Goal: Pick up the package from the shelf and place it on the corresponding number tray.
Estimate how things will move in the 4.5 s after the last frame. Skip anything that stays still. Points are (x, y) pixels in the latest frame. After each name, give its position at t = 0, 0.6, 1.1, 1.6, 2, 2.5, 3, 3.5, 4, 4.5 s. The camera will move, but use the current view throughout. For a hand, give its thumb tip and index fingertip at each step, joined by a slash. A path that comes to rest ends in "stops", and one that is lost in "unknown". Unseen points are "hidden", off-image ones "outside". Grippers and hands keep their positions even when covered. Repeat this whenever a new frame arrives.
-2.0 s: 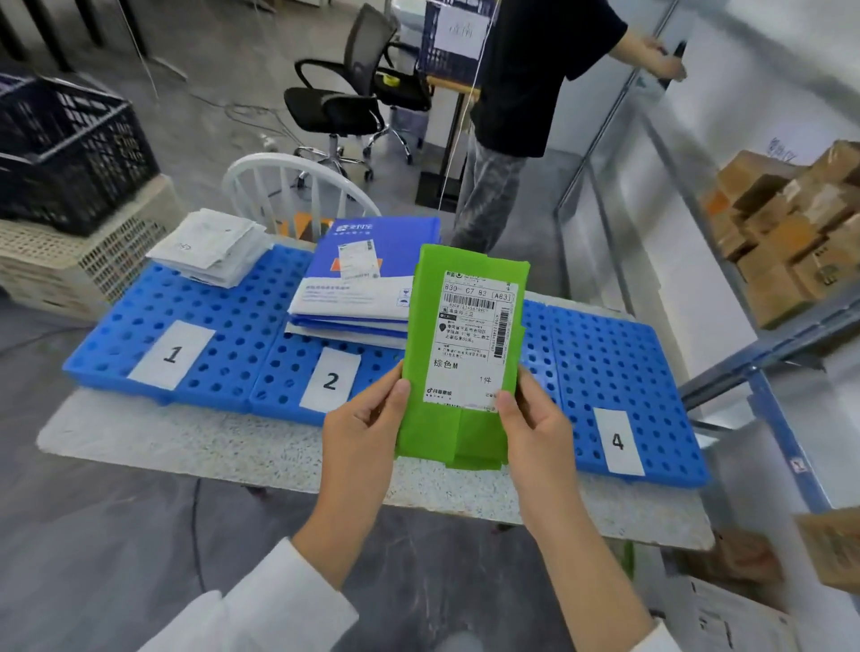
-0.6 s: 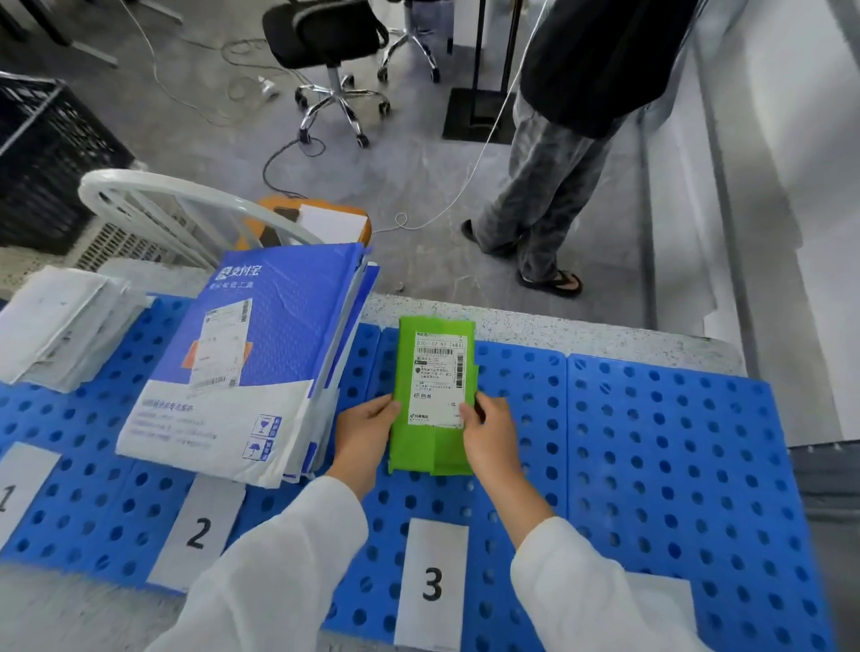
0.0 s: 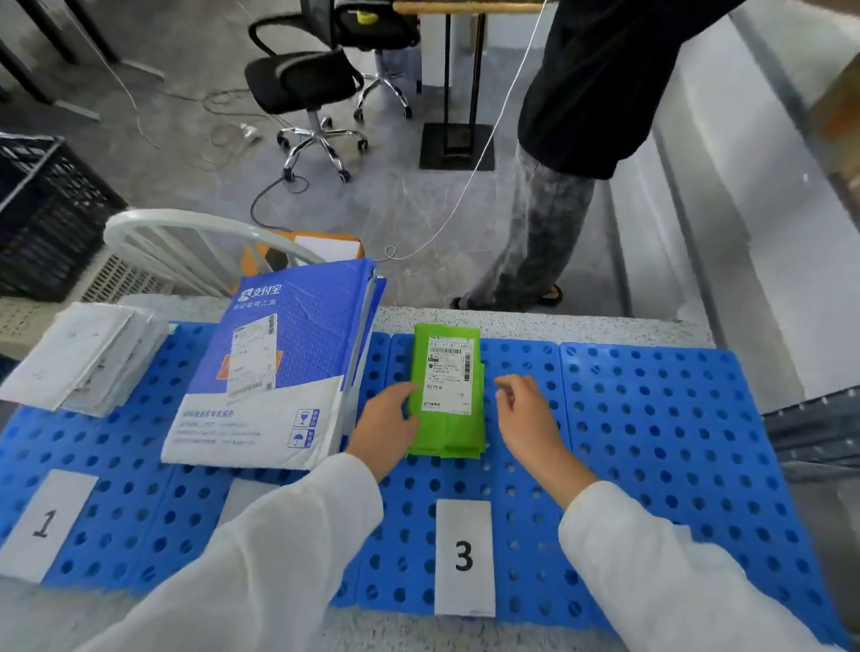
left hand: (413, 410)/(422, 381) (503, 484)/(517, 382) unknown
right hand: (501, 385)/(495, 380) (617, 493)/(652, 437) unknown

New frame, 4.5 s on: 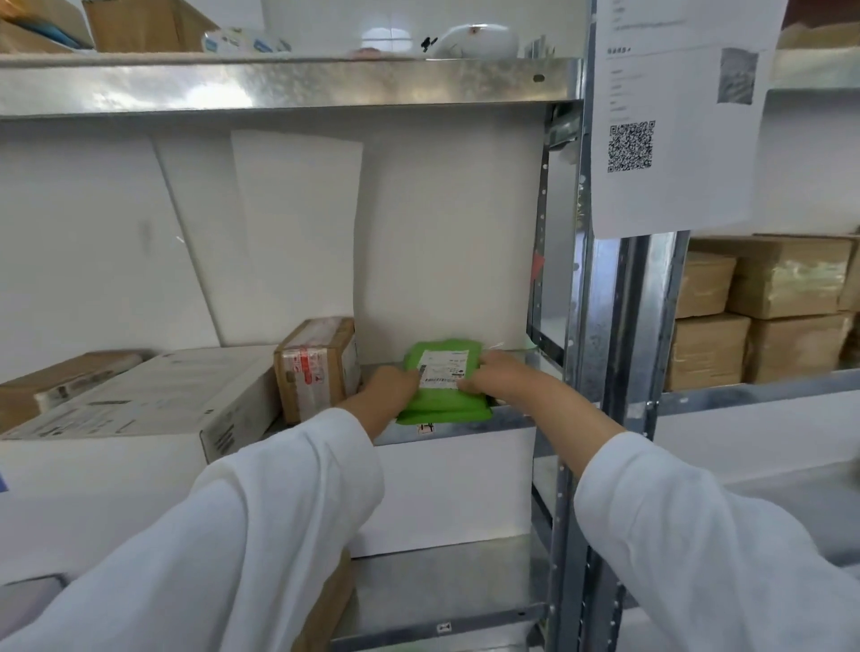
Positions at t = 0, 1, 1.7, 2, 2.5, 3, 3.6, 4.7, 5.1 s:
green mailer package with white label: (443, 379) (327, 477) hidden hidden hidden hidden hidden hidden hidden
left hand: (417, 369)/(410, 386) (261, 549)/(270, 508) unknown
right hand: (459, 384)/(458, 364) (371, 523)/(367, 457) unknown

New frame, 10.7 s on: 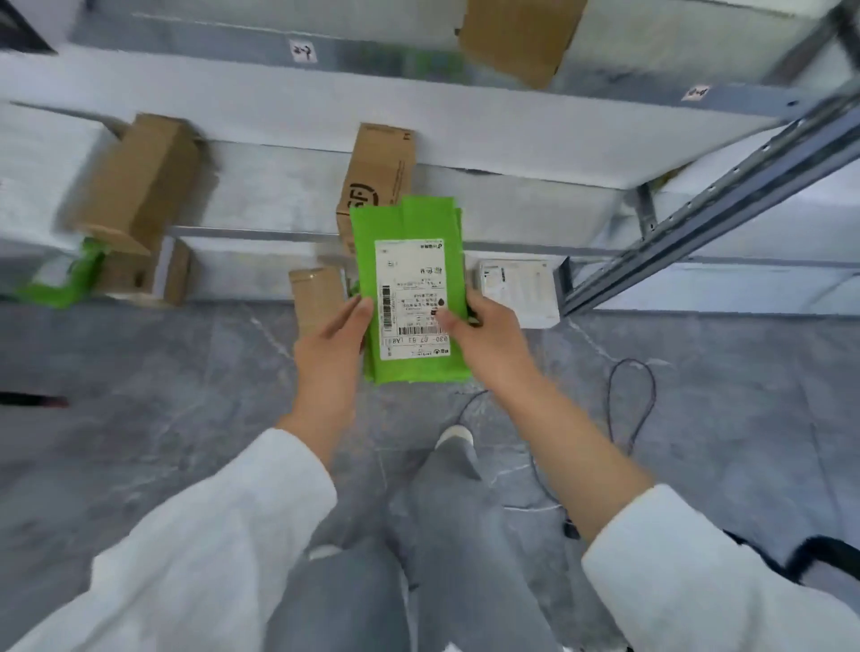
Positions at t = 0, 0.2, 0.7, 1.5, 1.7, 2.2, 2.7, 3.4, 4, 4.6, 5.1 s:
green mailer package with white label: (411, 290) (198, 349) hidden hidden hidden hidden outside outside outside outside hidden
left hand: (373, 306)/(368, 297) (120, 397)/(114, 374) unknown
right hand: (438, 311)/(435, 284) (235, 378)/(227, 327) unknown

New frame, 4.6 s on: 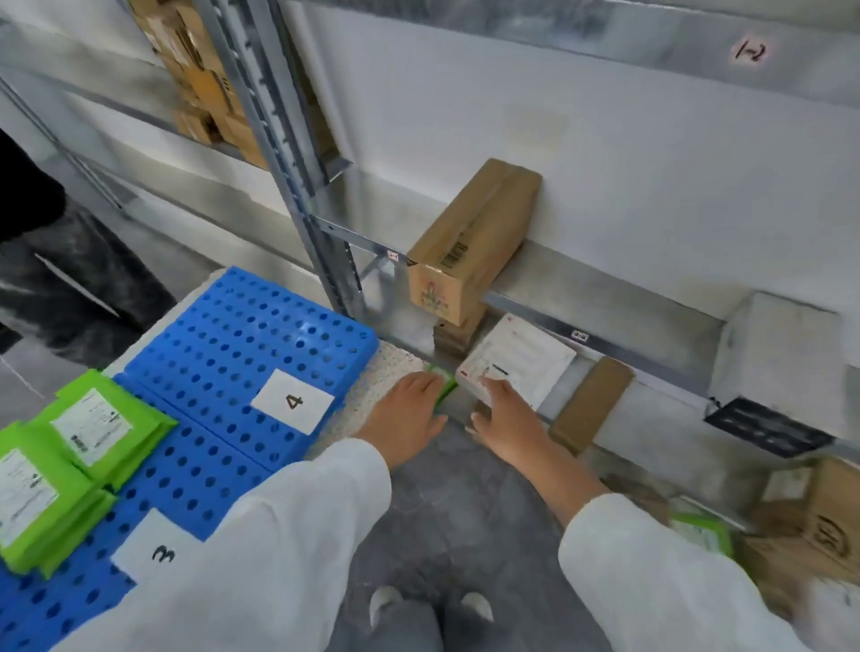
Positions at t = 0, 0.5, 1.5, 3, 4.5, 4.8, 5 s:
green mailer package with white label: (445, 387) (445, 387) (437, 392) (437, 399) (432, 396) (433, 393) (435, 403)
left hand: (446, 408)/(445, 371) (466, 404)/(456, 383) (426, 400)/(419, 396) (421, 405)/(421, 406) (429, 401)/(426, 404) (421, 391)/(424, 396) (422, 407)/(426, 410)
right hand: (473, 409)/(481, 376) (478, 423)/(486, 401) (442, 398)/(443, 396) (440, 401)/(443, 397) (431, 399)/(441, 388) (433, 403)/(435, 391) (439, 398)/(440, 400)

